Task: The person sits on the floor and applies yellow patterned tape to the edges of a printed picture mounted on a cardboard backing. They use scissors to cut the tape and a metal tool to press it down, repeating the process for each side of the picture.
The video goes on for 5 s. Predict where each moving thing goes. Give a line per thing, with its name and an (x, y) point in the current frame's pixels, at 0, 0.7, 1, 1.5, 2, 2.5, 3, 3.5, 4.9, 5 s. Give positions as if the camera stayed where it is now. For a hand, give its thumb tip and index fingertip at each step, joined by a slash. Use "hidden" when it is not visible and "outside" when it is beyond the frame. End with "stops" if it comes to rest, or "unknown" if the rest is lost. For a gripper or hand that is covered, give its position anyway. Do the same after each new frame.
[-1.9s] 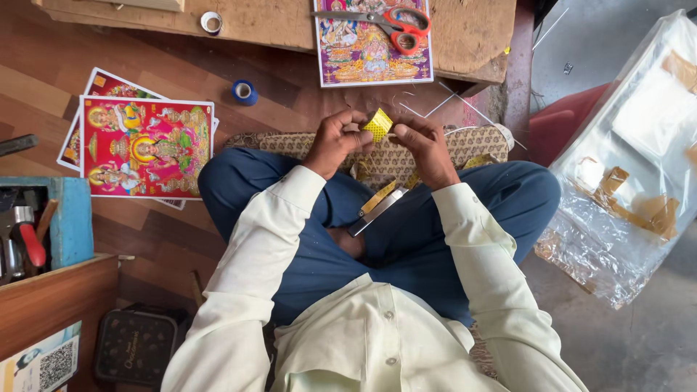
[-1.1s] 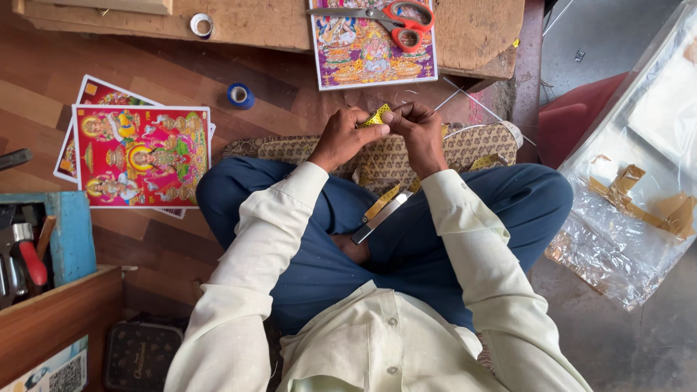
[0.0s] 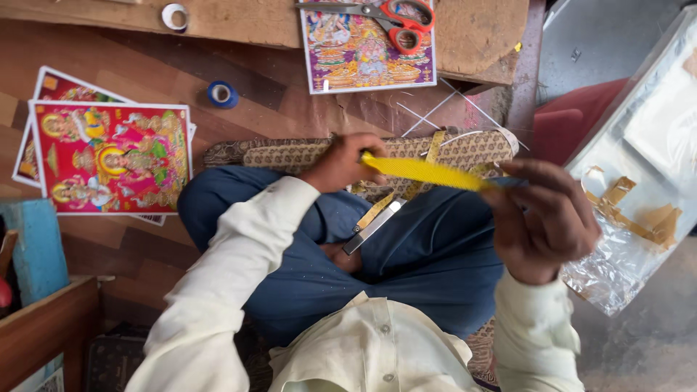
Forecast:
yellow patterned tape roll: (370, 160) (381, 210) (386, 225) (399, 216) (384, 225) (398, 219) (402, 224) (400, 221) (396, 223) (397, 227)
left hand: (383, 182)/(382, 155) (388, 90)/(390, 75) (385, 89)/(390, 79) (391, 91)/(392, 83) (391, 87)/(396, 78) (324, 93)/(315, 66) (315, 88)/(312, 70) (314, 90)/(312, 69) (325, 94)/(306, 61) (350, 125)/(327, 87)
right hand: (489, 182)/(514, 192) (465, 267)/(489, 271) (457, 264)/(481, 270) (465, 262)/(491, 268) (467, 257)/(492, 267) (467, 259)/(492, 270) (472, 264)/(496, 272) (471, 261)/(494, 270) (461, 261)/(484, 266) (465, 261)/(487, 266)

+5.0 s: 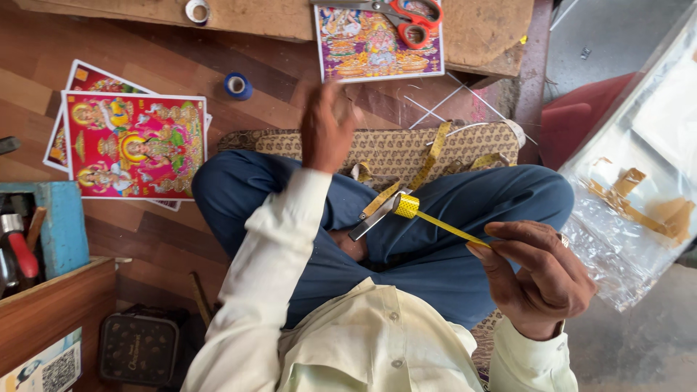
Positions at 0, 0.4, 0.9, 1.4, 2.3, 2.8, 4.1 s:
yellow patterned tape roll: (406, 206) (416, 208) (312, 101) (302, 106) (302, 104) (306, 106) (316, 110)
left hand: (361, 117)/(339, 81) (429, 227)/(435, 180) (323, 100)/(322, 92) (325, 106)/(314, 102) (326, 99)/(320, 100) (328, 100)/(321, 100) (331, 95)/(326, 97)
right hand: (474, 238)/(496, 241) (499, 221)/(531, 230) (462, 84)/(462, 94) (446, 94)/(444, 105) (446, 91)/(444, 102) (444, 90)/(449, 98) (448, 86)/(454, 79)

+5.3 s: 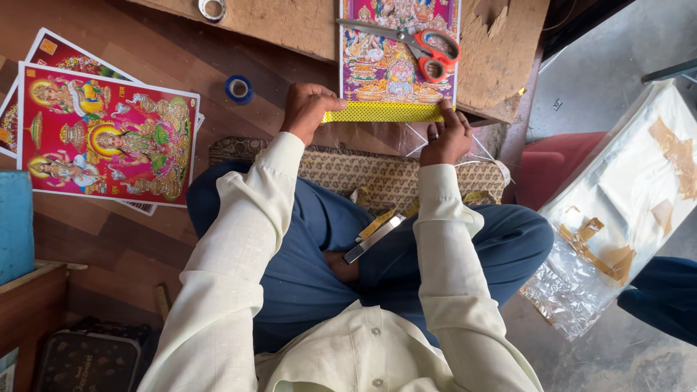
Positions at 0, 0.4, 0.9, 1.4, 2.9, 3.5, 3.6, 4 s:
orange-handled scissors: (409, 40) (409, 40) (409, 40) (409, 40) (409, 40) (400, 56) (392, 82) (393, 89)
left hand: (342, 104)/(338, 103) (338, 103)/(326, 85) (367, 107)/(352, 81) (371, 109)/(352, 73) (326, 94)/(324, 65) (337, 104)/(340, 92) (338, 99)/(338, 83) (336, 97)/(347, 59)
right hand: (447, 99)/(454, 102) (441, 94)/(453, 80) (431, 109)/(444, 82) (417, 112)/(435, 84) (447, 74)/(447, 47) (408, 83)/(410, 66) (397, 104)/(400, 89) (382, 114)/(399, 92)

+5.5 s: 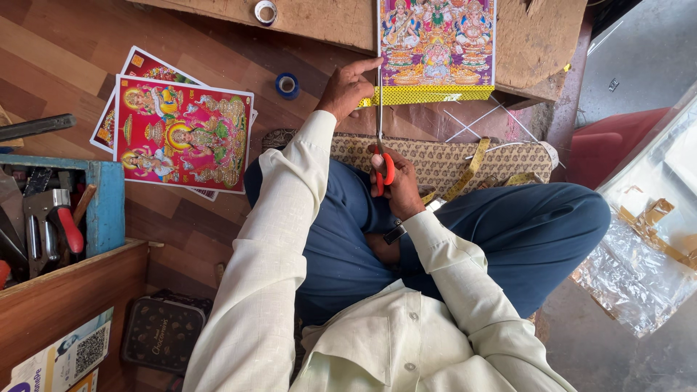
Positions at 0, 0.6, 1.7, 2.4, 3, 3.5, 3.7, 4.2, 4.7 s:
yellow patterned tape roll: (360, 105) (360, 104) (324, 12) stops
mounted pink and purple deity picture: (437, 41) (437, 41) (437, 41) (437, 41) (439, 14) (524, 48) (588, 18) (465, 83) (447, 102)
orange-handled scissors: (380, 139) (379, 142) (408, 178) stops
left hand: (371, 92)/(380, 58) (367, 90)/(379, 57) (426, 104)/(415, 65) (389, 102)/(399, 73) (382, 60)/(373, 64) (479, 113)/(479, 116) (516, 78)/(512, 33) (413, 60)/(402, 39) (389, 60)/(390, 58)
right hand: (374, 156)/(369, 149) (372, 160)/(368, 149) (439, 100)/(460, 64) (460, 100)/(457, 66) (461, 105)/(496, 81) (498, 96)/(489, 106) (544, 83)/(537, 90) (515, 60)/(513, 43) (509, 66)/(491, 78)

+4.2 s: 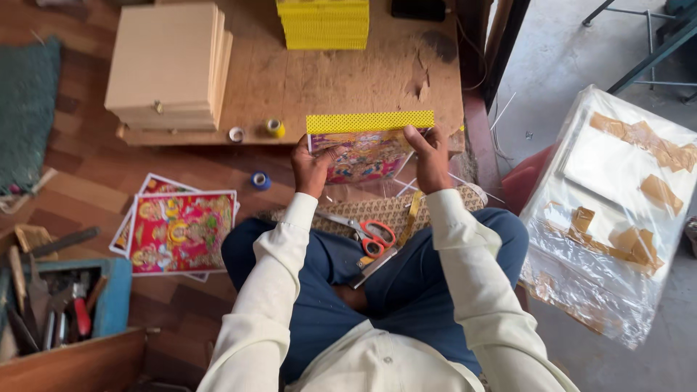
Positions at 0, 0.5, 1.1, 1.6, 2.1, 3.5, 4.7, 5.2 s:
mounted pink and purple deity picture: (368, 150) (366, 166) (345, 168) (359, 172) (361, 168) (373, 145) (397, 136) (410, 134)
left hand: (343, 146)/(332, 134) (321, 148)/(325, 148) (320, 148)/(325, 152) (345, 149)/(352, 144) (323, 155)/(316, 149) (360, 196)/(365, 191) (366, 209)/(368, 202) (395, 194)/(397, 191)
right hand: (408, 131)/(408, 122) (419, 137)/(413, 148) (360, 160)/(354, 147) (363, 153)/(360, 145) (412, 147)/(411, 143) (410, 173)/(408, 167) (405, 220)/(398, 217) (432, 211)/(421, 207)

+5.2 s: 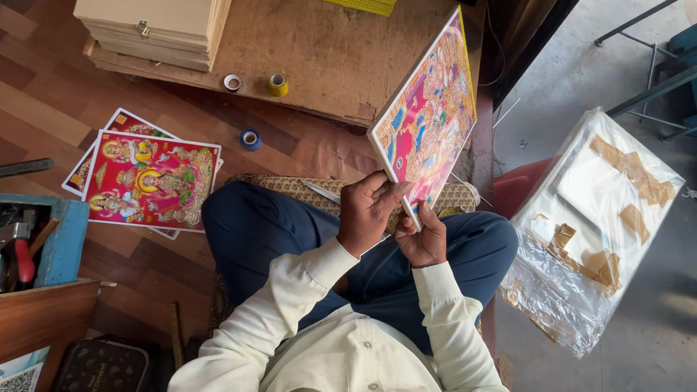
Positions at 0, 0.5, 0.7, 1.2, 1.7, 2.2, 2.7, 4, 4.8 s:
yellow patterned tape roll: (279, 84) (279, 84) (279, 84) (279, 84) (278, 88) (329, 114) (363, 178) (303, 164) (305, 163)
mounted pink and purple deity picture: (429, 122) (418, 119) (405, 114) (365, 93) (365, 93) (364, 92) (372, 100) stops
left hand: (405, 184)/(406, 180) (393, 178)/(397, 176) (371, 164)/(375, 165) (362, 140)/(361, 140) (294, 107)/(280, 89) (332, 130)/(328, 119) (361, 194)/(360, 180) (321, 164)/(304, 153) (321, 163)/(314, 163)
right hand: (427, 204)/(417, 198) (425, 201)/(416, 195) (414, 189)/(410, 182) (402, 149)/(401, 147) (410, 153)/(405, 150) (412, 149)/(406, 151) (374, 182)/(372, 175) (418, 163)/(417, 172) (416, 164)/(415, 171)

